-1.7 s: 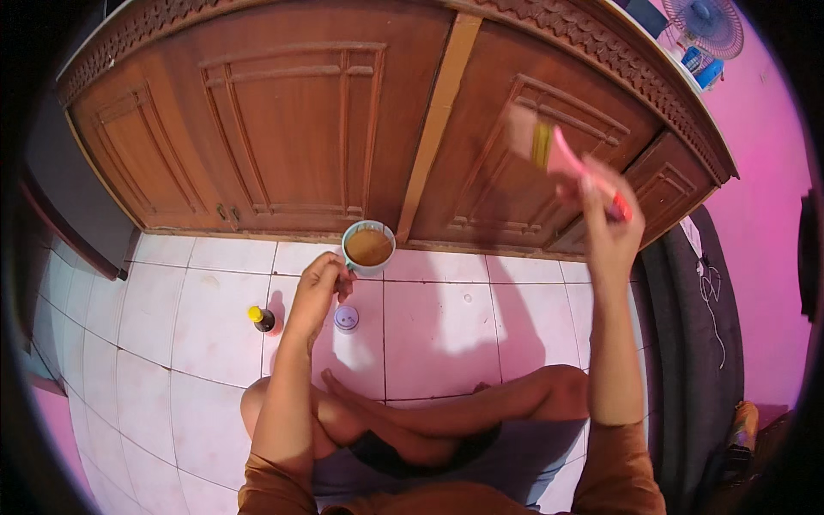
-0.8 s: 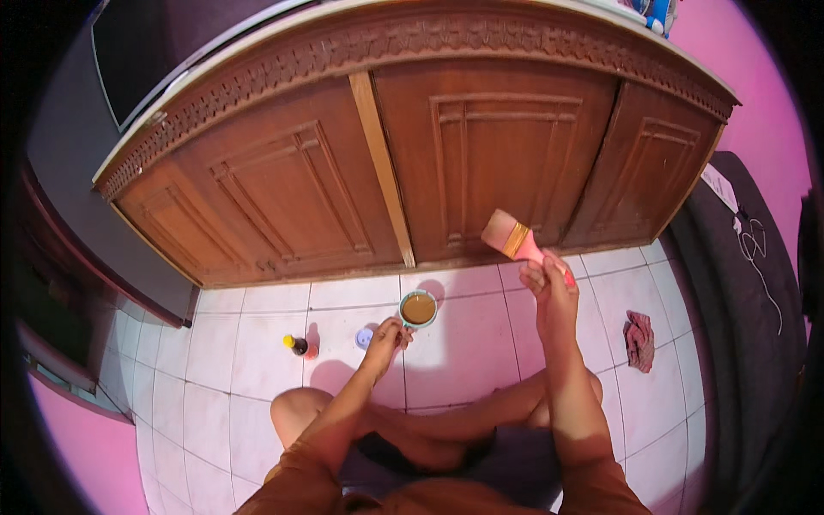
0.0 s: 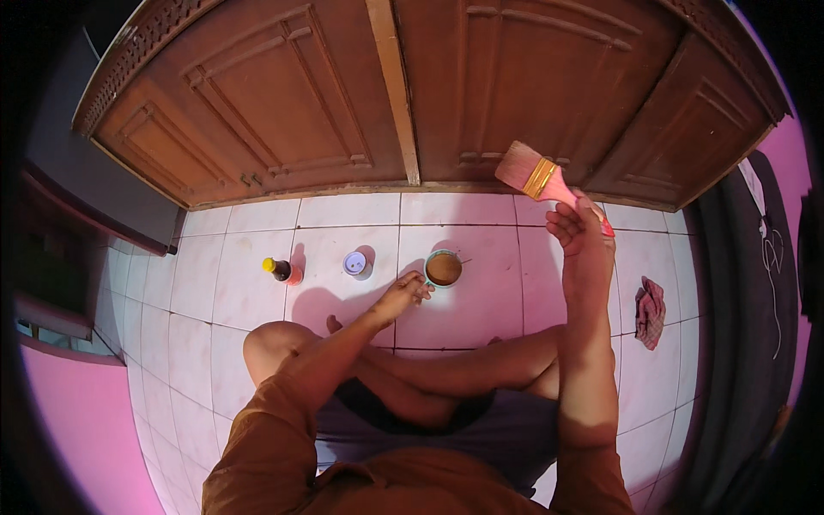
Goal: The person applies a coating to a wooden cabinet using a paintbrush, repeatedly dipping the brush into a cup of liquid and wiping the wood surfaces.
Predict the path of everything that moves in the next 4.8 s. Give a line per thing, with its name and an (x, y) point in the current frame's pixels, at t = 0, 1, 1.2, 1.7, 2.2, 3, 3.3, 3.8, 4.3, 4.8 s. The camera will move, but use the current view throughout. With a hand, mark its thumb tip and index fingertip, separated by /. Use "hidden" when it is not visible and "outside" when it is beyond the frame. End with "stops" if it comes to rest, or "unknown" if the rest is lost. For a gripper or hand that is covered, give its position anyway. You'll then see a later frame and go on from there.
pink-handled paintbrush: (551, 184) (551, 182) (548, 183) (541, 184) (495, 191) (421, 232) (347, 222) (321, 204) (322, 213) (318, 212)
teal cup of brown coating: (443, 269) (427, 245) (413, 238) stops
red checkered rag: (650, 313) (650, 313) (650, 313) (650, 313) (650, 313) (650, 313) (653, 303) (618, 277) (486, 272) (492, 291)
left hand: (421, 277)/(426, 285) (407, 262)/(414, 265) (398, 255)/(404, 258) (397, 252)/(402, 257) (394, 251)/(399, 258) (430, 243)/(443, 237) (360, 239)/(377, 239) (333, 218)/(352, 216) (331, 228)/(354, 231) (326, 228)/(349, 228)
right hand: (584, 201)/(572, 193) (591, 203)/(576, 198) (589, 205)/(574, 198) (582, 206)/(566, 195) (536, 212)/(518, 202) (450, 257)/(449, 254) (624, 269)/(632, 260) (617, 260)/(619, 243) (473, 249)/(461, 239) (486, 277)/(480, 272)

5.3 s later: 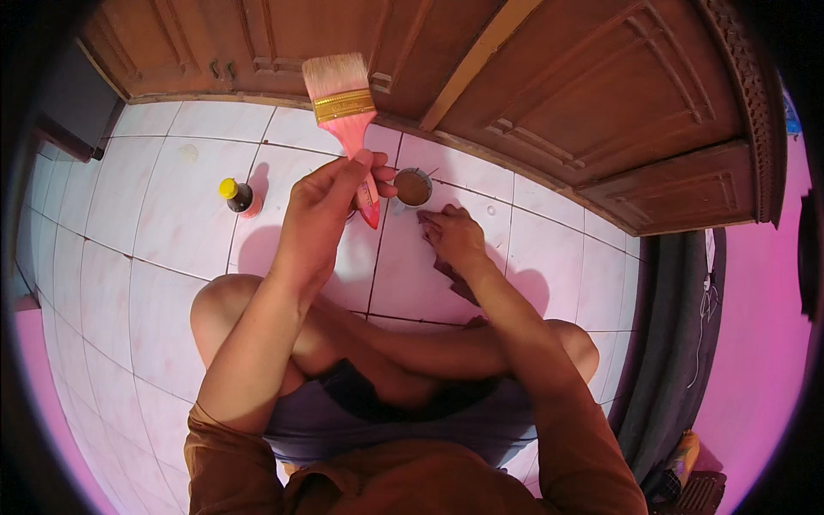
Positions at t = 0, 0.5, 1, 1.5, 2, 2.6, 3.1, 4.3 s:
pink-handled paintbrush: (349, 131) (359, 129) (376, 143) (391, 156) (453, 196) (465, 181) (432, 199) (449, 190)
red checkered rag: (447, 261) (478, 273) (440, 260) (443, 250) (448, 259) (454, 269) stops
right hand: (430, 231)/(426, 218) (477, 249)/(472, 237) (432, 266)/(430, 255) (437, 255)/(441, 238) (468, 244)/(463, 232) (488, 212)/(487, 202) (455, 222)/(456, 211) (467, 208)/(466, 196)

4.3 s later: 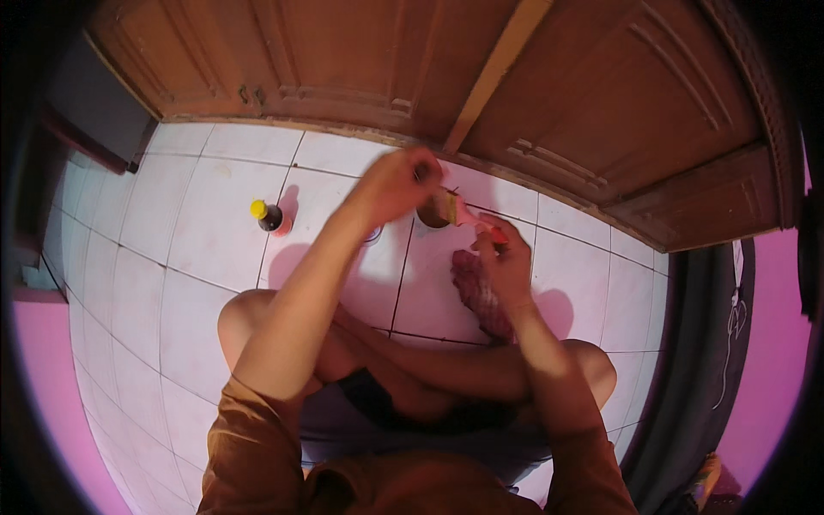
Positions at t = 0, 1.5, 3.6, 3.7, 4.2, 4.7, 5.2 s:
pink-handled paintbrush: (463, 214) (497, 215) (505, 191) stops
thin stirring stick: hidden (427, 184) (413, 213) (410, 211) (403, 214) (395, 219) (376, 208)
left hand: (438, 177)/(436, 177) (423, 180)/(422, 178) (397, 205)/(392, 202) (393, 201)/(389, 198) (382, 207)/(372, 205) (364, 223)/(355, 217) (355, 226)/(348, 225)
right hand: (481, 231)/(481, 218) (523, 235)/(516, 223) (534, 215)/(522, 207) stops

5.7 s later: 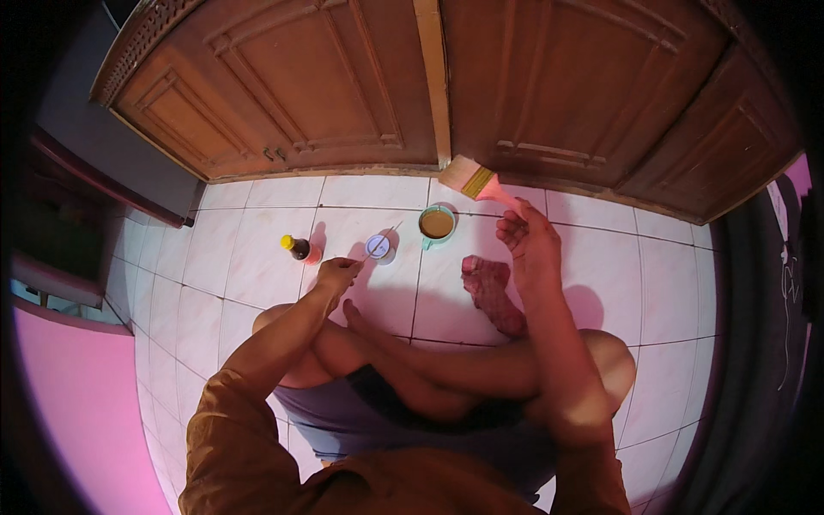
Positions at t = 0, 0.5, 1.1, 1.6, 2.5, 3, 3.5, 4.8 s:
pink-handled paintbrush: (488, 188) (497, 177) (504, 175) (509, 149) (469, 75) (472, 91) (474, 26) (477, 104)
thin stirring stick: (382, 241) (379, 246) (382, 238) (376, 228) (395, 209) stops
left hand: (364, 263)/(360, 266) (367, 266)/(362, 268) (374, 265)/(363, 266) (364, 229)/(357, 235) (376, 208)/(379, 215) stops
right hand: (526, 205)/(516, 201) (537, 199)/(526, 189) (544, 198)/(533, 188) (540, 174)/(538, 156) (483, 95)/(480, 73) (489, 112)/(478, 88) (500, 57)/(494, 33) (493, 134)/(488, 107)

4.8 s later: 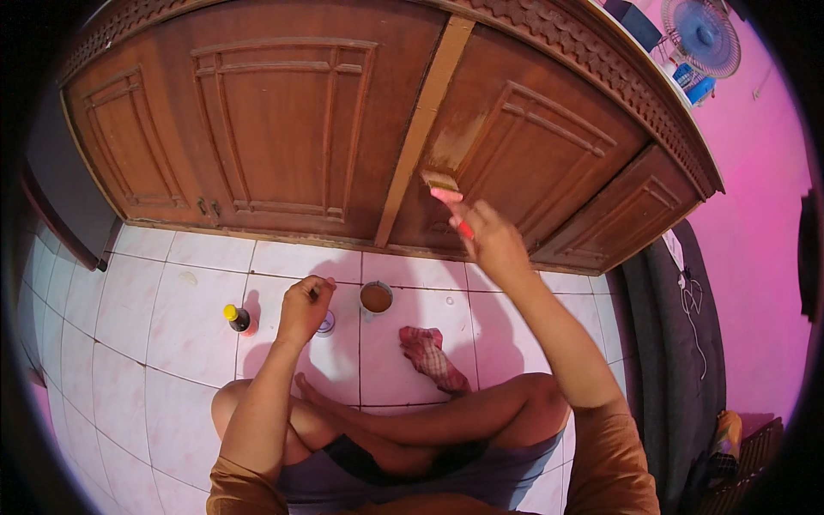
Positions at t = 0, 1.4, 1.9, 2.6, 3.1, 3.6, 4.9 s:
pink-handled paintbrush: (447, 197) (416, 267) (386, 284) (381, 287) (389, 283) (414, 283) (490, 177)
right hand: (457, 225)/(456, 201) (437, 261)/(436, 257) (396, 276)/(397, 276) (390, 279)/(391, 280) (400, 275)/(399, 275) (436, 274)/(432, 277) (527, 177)/(516, 172)

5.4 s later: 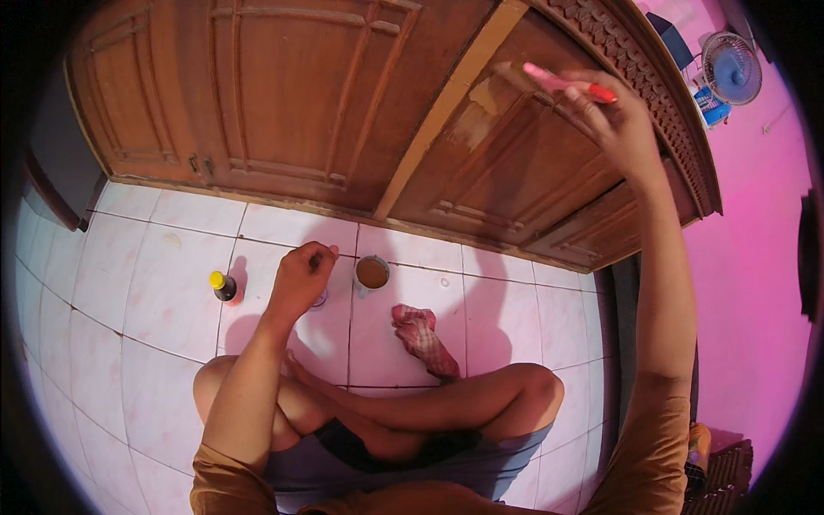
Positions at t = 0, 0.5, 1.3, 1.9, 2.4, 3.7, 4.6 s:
pink-handled paintbrush: (545, 79) (499, 114) (520, 80) (515, 76) (502, 124) (498, 115) (552, 57)
right hand: (572, 93)/(567, 81) (519, 122)/(516, 110) (546, 85)/(543, 73) (538, 85)/(537, 74) (523, 137)/(523, 122) (518, 125)/(519, 113) (550, 100)/(555, 69)

